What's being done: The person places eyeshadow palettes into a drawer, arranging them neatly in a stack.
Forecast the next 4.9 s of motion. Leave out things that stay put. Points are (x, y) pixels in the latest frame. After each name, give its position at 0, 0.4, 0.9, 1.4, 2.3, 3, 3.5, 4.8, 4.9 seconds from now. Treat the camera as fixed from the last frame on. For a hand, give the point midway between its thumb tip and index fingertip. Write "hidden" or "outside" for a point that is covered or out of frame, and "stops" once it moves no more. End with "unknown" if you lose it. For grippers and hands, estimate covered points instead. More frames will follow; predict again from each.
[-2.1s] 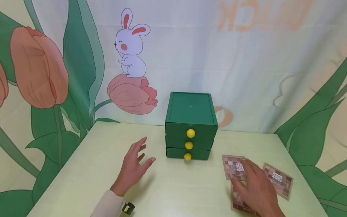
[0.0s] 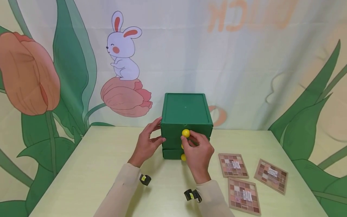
green drawer with yellow knob: (187, 131) (186, 130) (187, 131) (187, 134) (187, 143) (188, 151) (189, 156) (188, 163) (188, 163)
right hand: (184, 132) (184, 131) (184, 132) (184, 136) (184, 147) (185, 155) (186, 159) (185, 167) (185, 167)

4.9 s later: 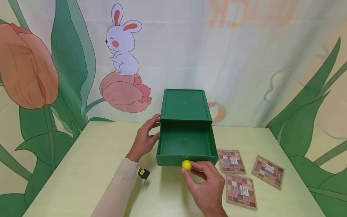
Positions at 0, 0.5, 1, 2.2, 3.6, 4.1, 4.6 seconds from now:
square eyeshadow palette: (241, 191) (241, 191) (241, 191) (241, 191) (239, 192) (242, 190) (245, 178)
right hand: (184, 162) (193, 166) (214, 169) (230, 185) (230, 183) (233, 182) (236, 172)

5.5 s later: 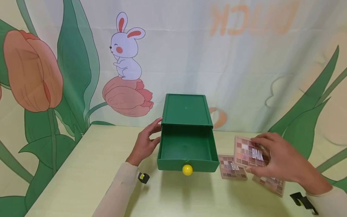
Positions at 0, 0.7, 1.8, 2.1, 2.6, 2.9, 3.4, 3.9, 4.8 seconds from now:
square eyeshadow palette: (251, 154) (223, 142) (190, 141) (187, 142) (185, 145) (184, 147) stops
right hand: (243, 152) (217, 140) (186, 140) (183, 141) (183, 143) (183, 145) (182, 146) (181, 144) (201, 131)

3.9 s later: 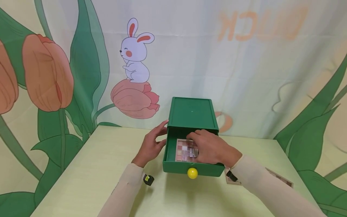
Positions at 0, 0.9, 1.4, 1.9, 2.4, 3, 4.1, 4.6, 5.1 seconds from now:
square eyeshadow palette: (238, 172) (238, 172) (238, 172) (238, 172) (238, 172) (238, 172) (237, 172) (242, 164) (248, 156)
right hand: (187, 147) (207, 134) (229, 138) (234, 145) (231, 157) (227, 166) (227, 168) (233, 161) (239, 154)

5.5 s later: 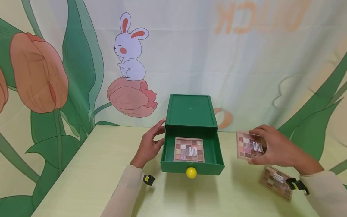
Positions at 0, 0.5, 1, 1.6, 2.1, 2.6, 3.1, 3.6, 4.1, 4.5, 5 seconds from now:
square eyeshadow palette: (252, 146) (250, 140) (245, 137) (229, 135) (212, 134) (197, 137) (190, 141) (189, 144) (189, 147) (188, 149) (188, 150)
right hand: (242, 144) (240, 138) (235, 135) (221, 133) (206, 132) (191, 136) (185, 139) (184, 142) (184, 144) stops

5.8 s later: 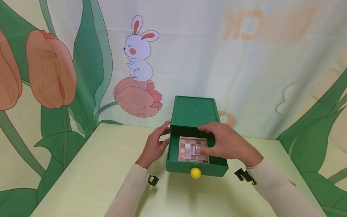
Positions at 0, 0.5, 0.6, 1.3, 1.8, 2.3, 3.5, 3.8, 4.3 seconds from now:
right hand: (197, 138) (214, 132) (218, 132) (255, 148) (266, 165) (265, 173) (264, 177) (265, 176) (267, 172)

